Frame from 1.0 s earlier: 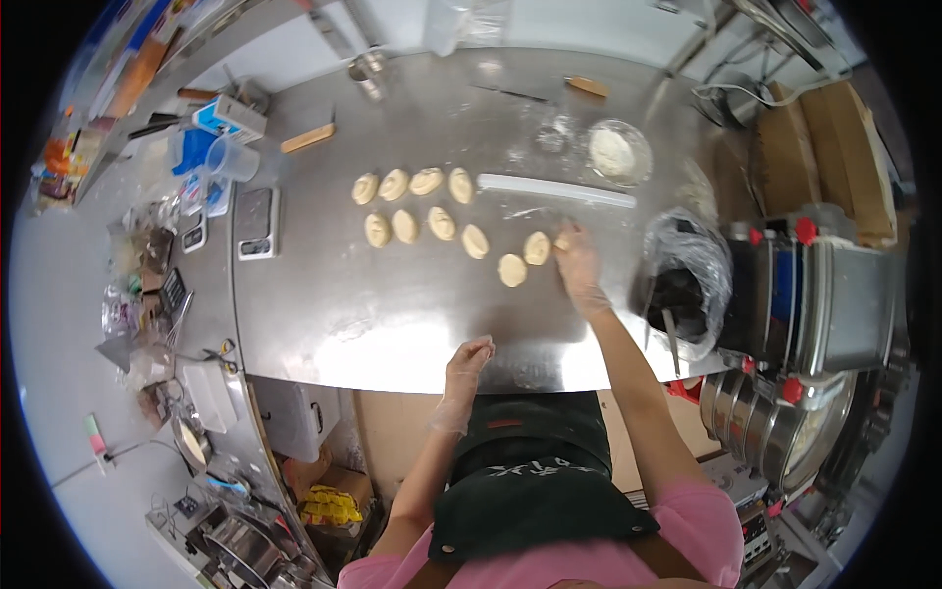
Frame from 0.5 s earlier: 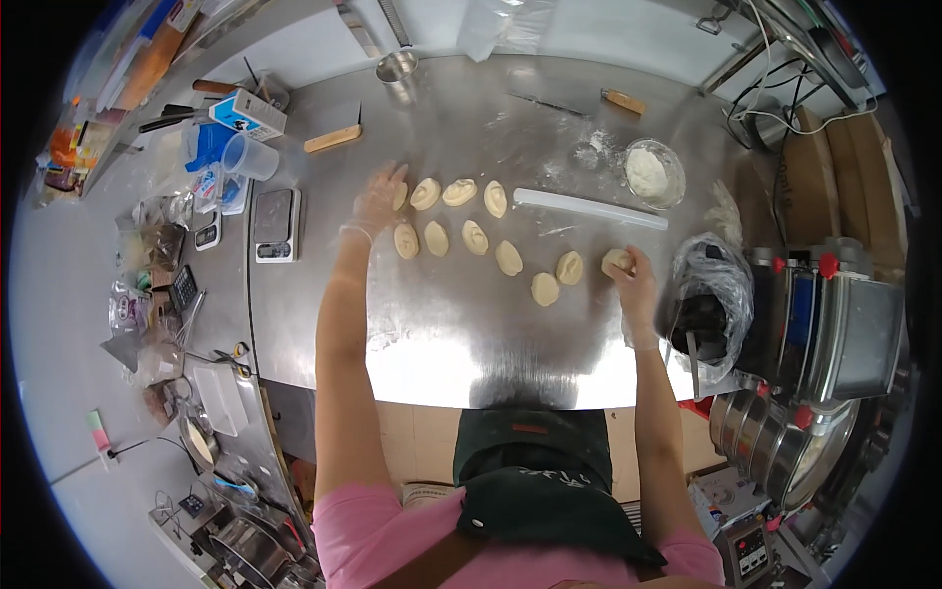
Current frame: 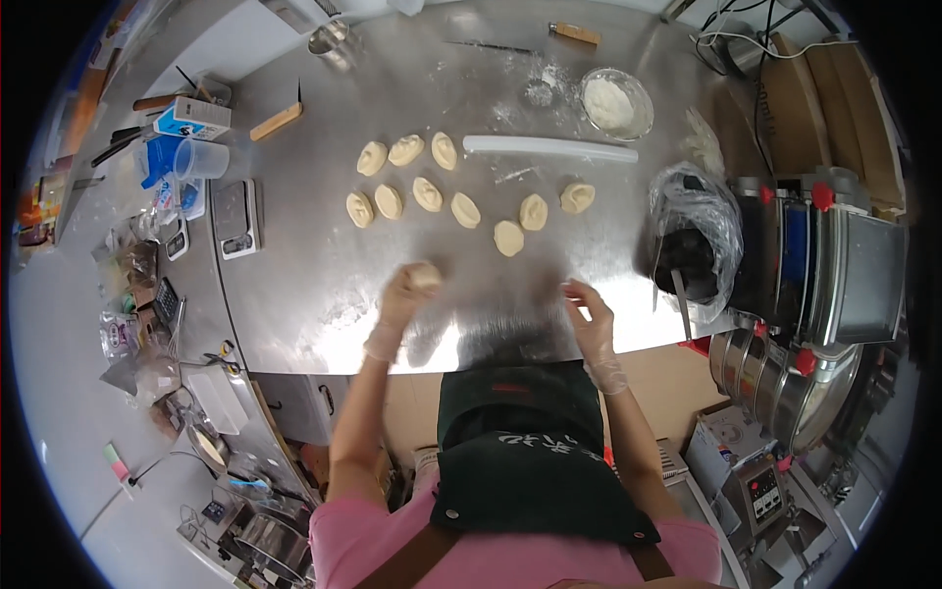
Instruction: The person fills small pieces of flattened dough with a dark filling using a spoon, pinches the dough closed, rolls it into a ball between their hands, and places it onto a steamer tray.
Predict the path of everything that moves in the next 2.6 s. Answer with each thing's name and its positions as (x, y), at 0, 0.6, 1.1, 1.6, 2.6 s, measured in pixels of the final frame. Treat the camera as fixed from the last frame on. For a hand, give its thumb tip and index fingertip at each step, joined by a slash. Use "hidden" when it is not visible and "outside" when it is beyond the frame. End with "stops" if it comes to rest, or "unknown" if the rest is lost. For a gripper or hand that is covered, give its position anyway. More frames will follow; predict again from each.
pale dough piece: (424, 275) (466, 294) (500, 308) (531, 321) (602, 297)
flat metal filling spoon: (681, 302) (681, 302) (681, 302) (681, 302) (705, 275)
left hand: (436, 285)/(426, 263) (542, 305)/(495, 268) (449, 305)/(427, 289) (540, 330)/(543, 302) (603, 305)/(603, 278)
right hand: (572, 302)/(576, 281) (583, 329)/(583, 312) (507, 298)/(509, 281) (558, 320)/(567, 306) (710, 299)/(707, 276)

